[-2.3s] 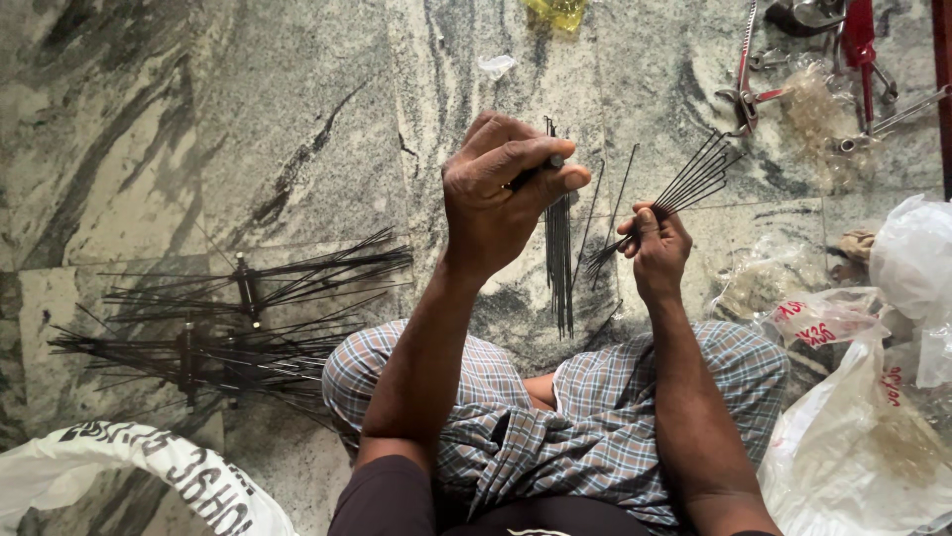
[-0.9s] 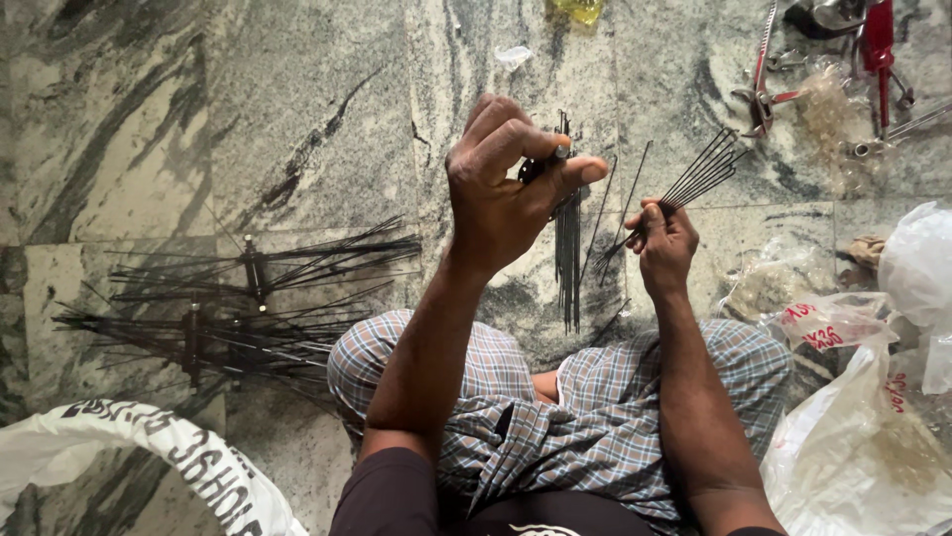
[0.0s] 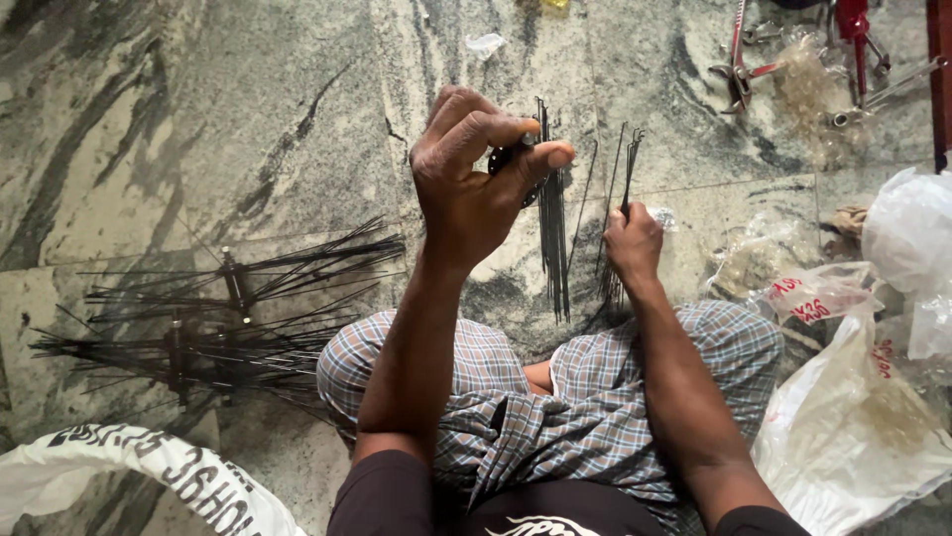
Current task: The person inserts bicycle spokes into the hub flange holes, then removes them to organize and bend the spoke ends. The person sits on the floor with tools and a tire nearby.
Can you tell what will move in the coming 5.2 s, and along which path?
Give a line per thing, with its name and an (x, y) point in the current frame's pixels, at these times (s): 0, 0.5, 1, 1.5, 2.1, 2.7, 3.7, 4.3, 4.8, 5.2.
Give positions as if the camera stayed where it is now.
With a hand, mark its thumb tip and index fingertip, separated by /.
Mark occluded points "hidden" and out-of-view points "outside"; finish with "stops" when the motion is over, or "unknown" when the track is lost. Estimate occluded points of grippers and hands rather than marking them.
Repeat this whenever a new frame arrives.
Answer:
black bicycle wheel hub: (515, 158) (516, 154) (530, 159) (546, 168) (538, 165) (537, 165) (560, 168) (573, 158) stops
small bunch of black spokes: (622, 217) (587, 214) hidden hidden hidden hidden hidden hidden hidden hidden
single black spoke: (593, 319) (593, 319) (593, 319) (610, 314) (588, 268) hidden hidden hidden hidden hidden
left hand: (573, 156)/(529, 137) (578, 159)/(535, 135) (592, 160)/(546, 135) (616, 176)/(567, 144) (605, 179)/(559, 147) (596, 176)/(560, 147) (604, 170)/(589, 139) (616, 164)/(601, 136) (618, 167)/(594, 144) (619, 170)/(595, 143)
right hand: (614, 206)/(618, 215) (581, 221)/(586, 213) (655, 199)/(656, 193) (628, 270)/(638, 269) (606, 219)/(609, 221) (552, 216)/(558, 212) (552, 214)/(569, 166) (589, 209)/(609, 179) (612, 199)/(660, 161) (616, 195)/(653, 165)

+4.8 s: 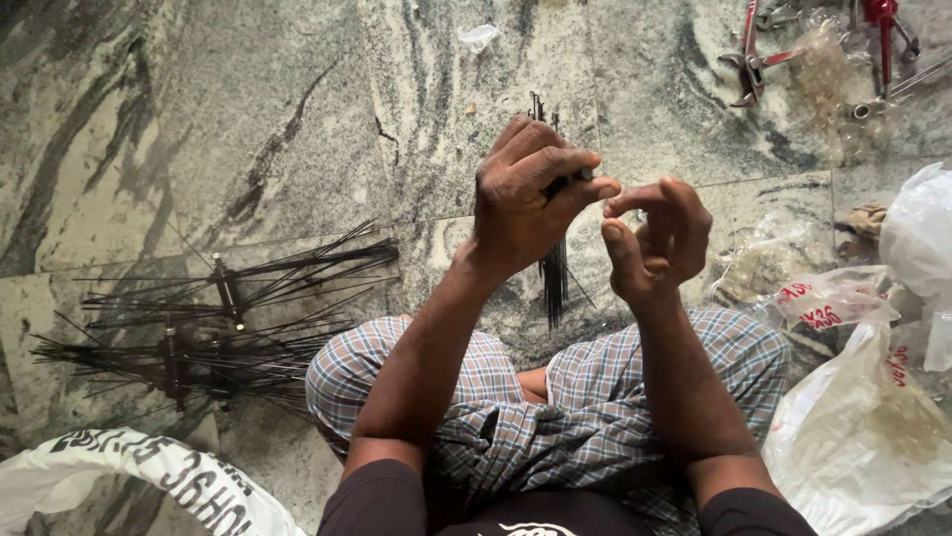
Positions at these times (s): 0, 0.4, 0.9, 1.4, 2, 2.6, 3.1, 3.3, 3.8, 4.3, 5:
right hand: (611, 219)/(662, 180) (616, 213)/(656, 183) (611, 211)/(645, 180) (619, 211)/(646, 185) (590, 227)/(599, 215) (591, 223)/(603, 208) (595, 221)/(605, 209) (590, 233)/(602, 213) (576, 251)/(589, 222) (574, 243)/(586, 219) (574, 240)/(586, 216)

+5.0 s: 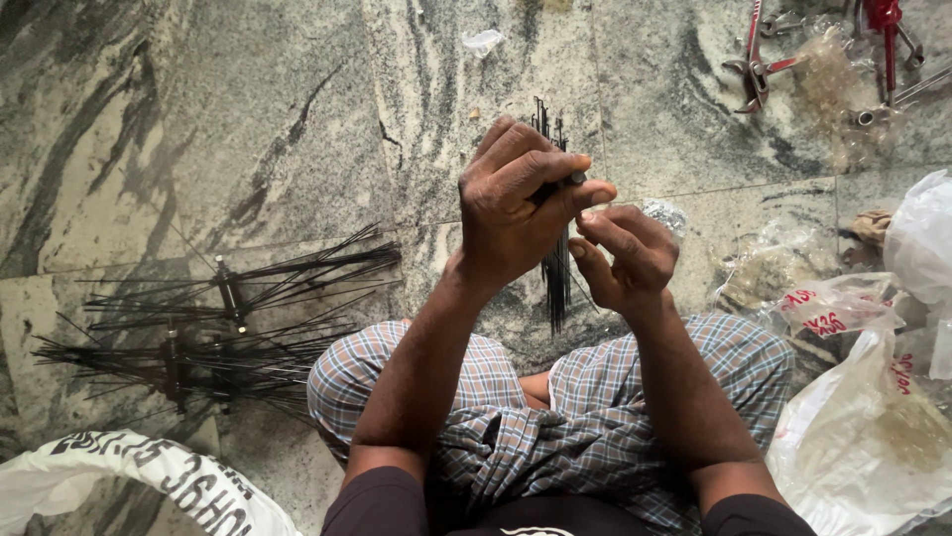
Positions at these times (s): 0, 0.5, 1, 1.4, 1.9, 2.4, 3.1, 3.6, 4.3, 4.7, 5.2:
black bicycle wheel hub: (561, 186) (562, 188) (564, 188) (564, 188) (568, 188) (571, 187) (569, 191) (563, 188) (571, 193) (571, 195) (578, 197)
left hand: (611, 195)/(581, 168) (611, 194)/(584, 169) (612, 195)/(586, 168) (611, 193)/(587, 167) (612, 192)/(589, 166) (610, 189)/(591, 161) (595, 176)/(588, 154) (580, 169)/(585, 147) (587, 182)/(601, 154) (586, 182)/(607, 154) (589, 187)/(610, 163)
right hand: (571, 241)/(583, 217) (579, 232)/(592, 211) (582, 228)/(599, 206) (581, 227)/(595, 206) (585, 226)/(605, 195) (587, 226)/(614, 192) (586, 227)/(623, 190) (574, 228)/(591, 199) (576, 231)/(612, 196) (579, 230)/(610, 200) (586, 227)/(629, 191)

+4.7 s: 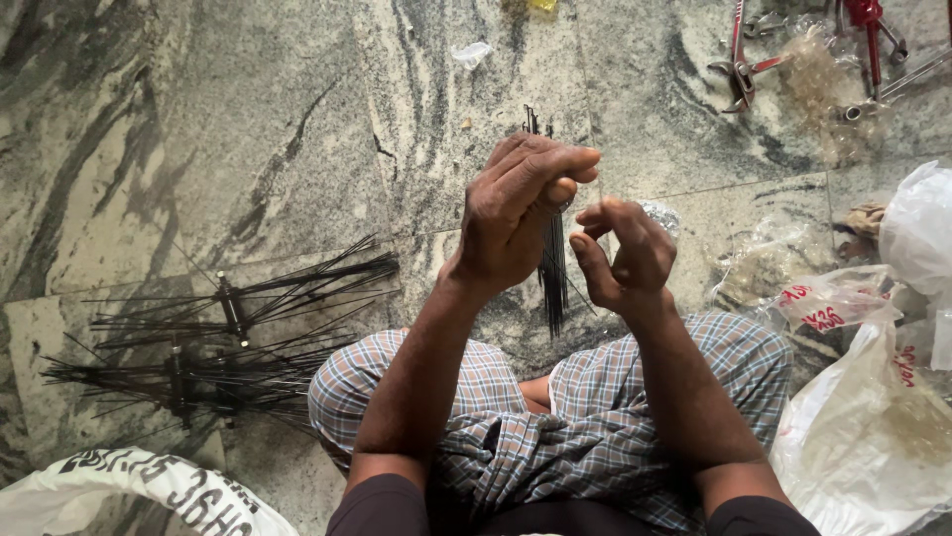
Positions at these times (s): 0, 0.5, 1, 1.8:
left hand: (572, 184)/(593, 155) (575, 189)/(596, 164) (581, 202)/(609, 169) (589, 192)/(584, 164)
right hand: (573, 232)/(601, 201) (579, 229)/(618, 191) (585, 221)/(612, 186) (574, 205)/(579, 185)

